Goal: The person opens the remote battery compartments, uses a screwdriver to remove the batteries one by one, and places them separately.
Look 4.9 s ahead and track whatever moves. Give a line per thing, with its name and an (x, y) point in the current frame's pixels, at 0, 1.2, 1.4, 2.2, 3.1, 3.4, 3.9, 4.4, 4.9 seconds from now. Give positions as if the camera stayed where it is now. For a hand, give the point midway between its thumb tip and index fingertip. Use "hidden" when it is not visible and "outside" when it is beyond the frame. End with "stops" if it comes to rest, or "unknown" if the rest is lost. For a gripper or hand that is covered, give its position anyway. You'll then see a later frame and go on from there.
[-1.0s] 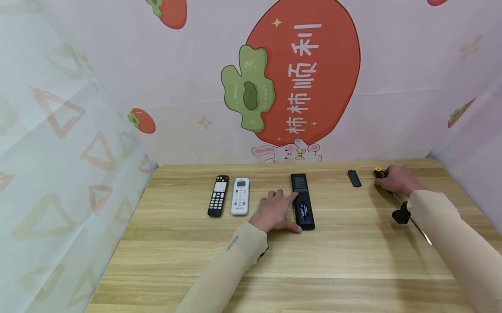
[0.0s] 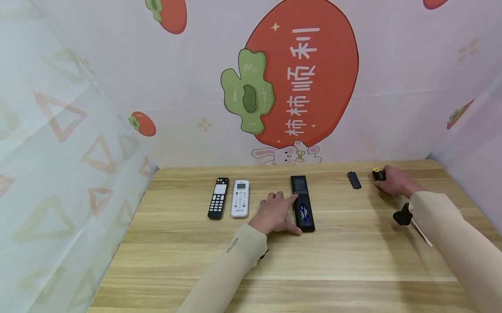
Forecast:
black and yellow screwdriver: (390, 190) (373, 182) (368, 180) (358, 168) (359, 152) (360, 151) (361, 151) stops
right hand: (380, 180) (361, 167) (358, 165) (354, 148) (365, 134) (368, 133) (365, 135) (369, 134) (367, 138)

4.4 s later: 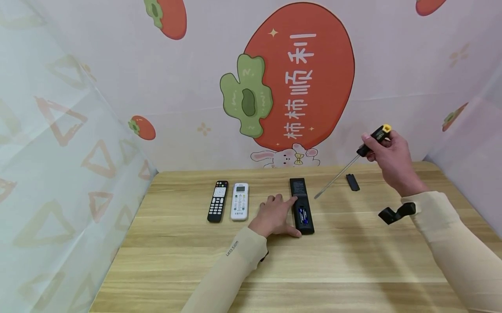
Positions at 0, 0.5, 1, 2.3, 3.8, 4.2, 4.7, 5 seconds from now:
black and yellow screwdriver: (362, 152) (361, 155) (361, 158) (346, 172) (335, 176) stops
right hand: (366, 136) (364, 140) (362, 146) (343, 162) (332, 166) (328, 166) stops

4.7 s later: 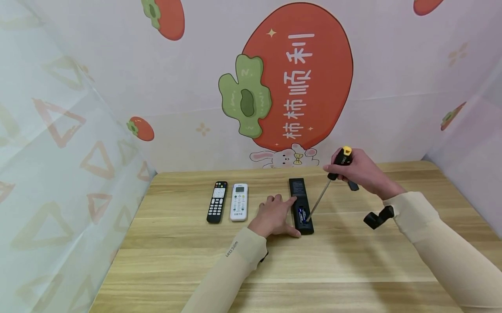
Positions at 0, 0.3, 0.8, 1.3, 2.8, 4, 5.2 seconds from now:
black and yellow screwdriver: (333, 176) (333, 176) (330, 176) (322, 175) (321, 180) (321, 188) (319, 190)
right hand: (325, 167) (327, 169) (325, 170) (314, 168) (314, 174) (315, 183) (311, 187)

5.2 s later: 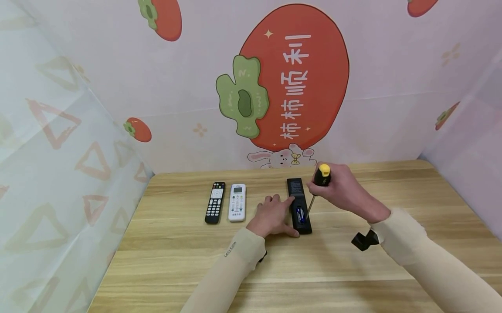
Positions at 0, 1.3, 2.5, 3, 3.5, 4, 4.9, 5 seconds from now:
black and yellow screwdriver: (316, 190) (320, 190) (327, 183) (326, 183) (324, 183) (324, 182) stops
right hand: (308, 186) (314, 190) (322, 182) (320, 181) (317, 179) (319, 178) stops

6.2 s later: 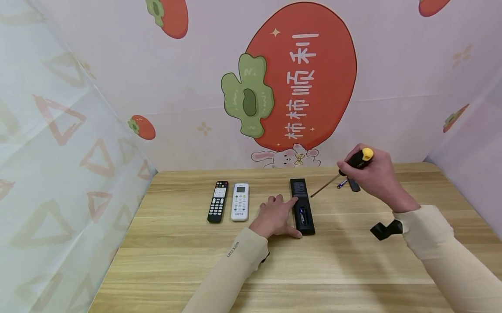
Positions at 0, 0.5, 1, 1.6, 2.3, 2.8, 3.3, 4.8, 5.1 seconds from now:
black and yellow screwdriver: (344, 171) (336, 176) (334, 178) (331, 178) (330, 178) (330, 178) (331, 180) (323, 183) (322, 183)
right hand: (340, 165) (333, 170) (330, 171) (329, 171) (326, 172) (326, 173) (326, 175) (319, 177) (315, 180)

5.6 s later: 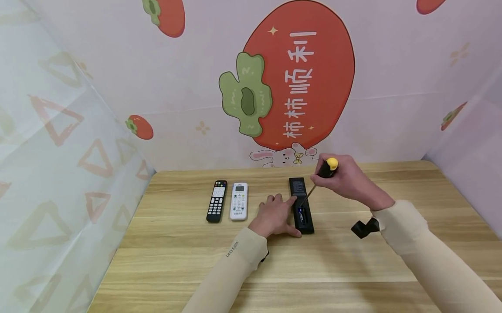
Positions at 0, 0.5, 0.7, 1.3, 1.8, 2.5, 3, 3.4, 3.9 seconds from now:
right hand: (312, 179) (315, 169) (314, 169) (317, 173) (316, 175) (312, 175) (306, 173) stops

